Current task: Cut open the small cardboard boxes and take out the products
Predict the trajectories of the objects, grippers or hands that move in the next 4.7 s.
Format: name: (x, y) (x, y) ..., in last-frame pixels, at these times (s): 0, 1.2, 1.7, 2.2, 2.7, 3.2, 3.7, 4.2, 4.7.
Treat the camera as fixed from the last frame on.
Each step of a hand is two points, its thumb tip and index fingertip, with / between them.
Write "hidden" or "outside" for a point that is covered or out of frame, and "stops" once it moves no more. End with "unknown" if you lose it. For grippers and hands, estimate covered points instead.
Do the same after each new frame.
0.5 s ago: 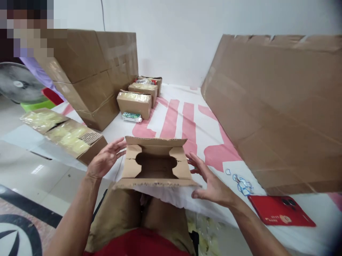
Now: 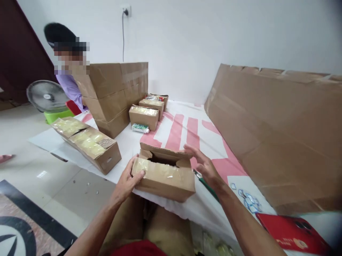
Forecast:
small taped cardboard box: (163, 174) (135, 128) (142, 119) (143, 115) stops
small taped cardboard box with a torn patch: (96, 149) (96, 149) (96, 149) (96, 149) (96, 149) (119, 149) (164, 157) (165, 160) (163, 161)
green utility knife: (207, 186) (207, 186) (207, 186) (207, 186) (207, 186) (207, 186) (205, 182) (221, 176) (167, 152)
left hand: (144, 167)/(138, 153) (143, 139)/(128, 133) (148, 128)/(136, 122) (155, 127)/(145, 122) (103, 157)/(90, 147) (133, 171)/(126, 161) (142, 162)/(141, 149) (147, 155)/(151, 145) (146, 156)/(149, 143)
right hand: (196, 164)/(184, 143) (151, 143)/(159, 130) (159, 148)/(160, 140) (160, 147)/(159, 141) (145, 144)/(146, 141) (145, 137)/(134, 141) (207, 178)/(206, 176) (223, 182)/(219, 178) (167, 152)/(165, 153)

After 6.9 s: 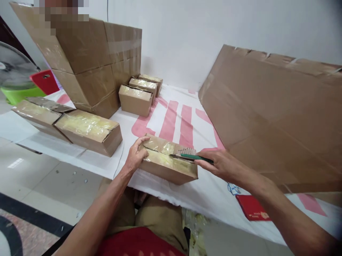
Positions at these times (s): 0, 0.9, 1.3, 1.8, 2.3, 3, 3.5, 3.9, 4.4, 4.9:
small taped cardboard box with a torn patch: (168, 160) (166, 159) (167, 160) (165, 157) (165, 158) (160, 159) (162, 158) (163, 157) stops
green utility knife: (192, 157) (199, 159) (201, 176) hidden hidden (207, 180) stops
right hand: (191, 156)/(189, 159) (205, 160)/(202, 162) (200, 176)/(199, 172) (167, 157)/(166, 159) (191, 145)/(191, 152) (246, 217)/(238, 216) (246, 200)/(237, 196) (235, 214)/(227, 207) (192, 164)/(192, 158) (193, 164)/(190, 156)

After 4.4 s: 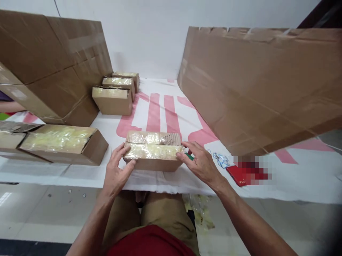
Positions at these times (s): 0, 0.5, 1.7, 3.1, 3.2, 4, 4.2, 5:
small taped cardboard box with a torn patch: (153, 151) (152, 150) (158, 152) (160, 148) (159, 149) (157, 152) (157, 160) (166, 150)
purple soft packet: hidden hidden hidden (153, 148) (153, 148) (153, 148) (147, 157) (158, 120)
left hand: (134, 158)/(130, 147) (134, 159)/(126, 145) (135, 157)/(130, 149) (137, 151)/(134, 139) (137, 153)/(133, 140) (135, 163)/(138, 161) (133, 174)/(138, 173) (127, 151)/(121, 139)
right hand: (179, 152)/(179, 146) (180, 152)/(177, 145) (171, 138)/(172, 141) (168, 122)/(167, 121) (169, 125)/(167, 124) (163, 152)/(159, 153) (159, 164)/(154, 148) (174, 121)/(175, 99)

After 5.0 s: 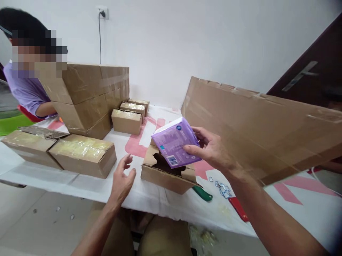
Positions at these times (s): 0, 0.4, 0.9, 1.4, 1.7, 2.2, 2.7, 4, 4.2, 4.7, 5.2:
small taped cardboard box with a torn patch: (168, 174) (168, 174) (168, 174) (168, 174) (168, 174) (168, 174) (168, 174) (181, 145) (156, 126) (128, 135) (127, 129)
purple soft packet: (176, 143) (145, 147) (155, 141) (132, 114) (124, 121) (125, 127) stops
left hand: (136, 166)/(132, 154) (128, 152)/(136, 147) (137, 150)/(131, 129) (120, 123)/(120, 110) (121, 120)/(119, 119) (126, 126)/(124, 125) (134, 157)/(140, 140) (159, 141)/(157, 129) (140, 123)/(139, 115) (113, 130)/(108, 127) (112, 129)/(113, 122)
right hand: (183, 145)/(183, 129) (158, 165)/(146, 160) (165, 141)/(167, 118) (143, 122)/(145, 109) (129, 127)/(132, 122) (128, 128)/(130, 128) (181, 139)/(175, 131) (192, 154)/(199, 138) (170, 133)/(175, 121) (144, 132)/(147, 126) (134, 139)/(138, 129)

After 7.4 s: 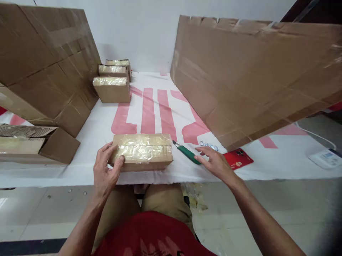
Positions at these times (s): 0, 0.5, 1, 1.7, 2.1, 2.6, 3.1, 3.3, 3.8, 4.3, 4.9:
green utility knife: (186, 153) (194, 137) (135, 143) (150, 143) (170, 145) (161, 144) (162, 143) (159, 146) (154, 147) hidden hidden
left hand: (123, 155)/(120, 146) (123, 150)/(123, 139) (121, 154)/(123, 139) (121, 154)/(122, 141) (121, 155)/(122, 141) (122, 155)/(123, 141) (122, 155)/(123, 141) (122, 155)/(123, 141) (122, 156)/(123, 141) (122, 154)/(118, 138) (120, 161)/(113, 151)
right hand: (195, 153)/(193, 148) (199, 141)/(194, 140) (142, 144)/(145, 144) (160, 144)/(162, 147) (175, 146)/(180, 149) (166, 144)/(162, 146) (167, 145)/(161, 145) (166, 147)/(164, 149) (161, 149)/(163, 150) unknown

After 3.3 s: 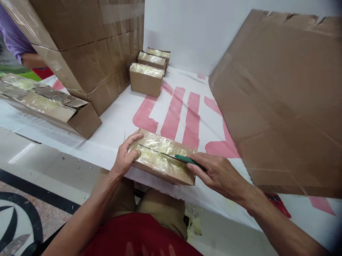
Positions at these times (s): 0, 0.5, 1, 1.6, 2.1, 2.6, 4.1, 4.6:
small taped cardboard box: (163, 157) (162, 157) (163, 157) (163, 159) (159, 165) (158, 162) (167, 219) (167, 219)
green utility knife: (185, 159) (178, 157) hidden hidden hidden hidden (254, 254) (254, 254)
wet wipes pack with white lid: hidden hidden hidden hidden (160, 158) (160, 158) (171, 140) (167, 63)
left hand: (139, 152)/(143, 137) (139, 152)/(143, 137) (139, 150)/(139, 132) (136, 159)/(131, 145) (133, 160)/(128, 162) (133, 162)/(128, 164) (152, 157)/(140, 99) unknown
right hand: (191, 163)/(186, 162) (183, 161)/(184, 163) unknown

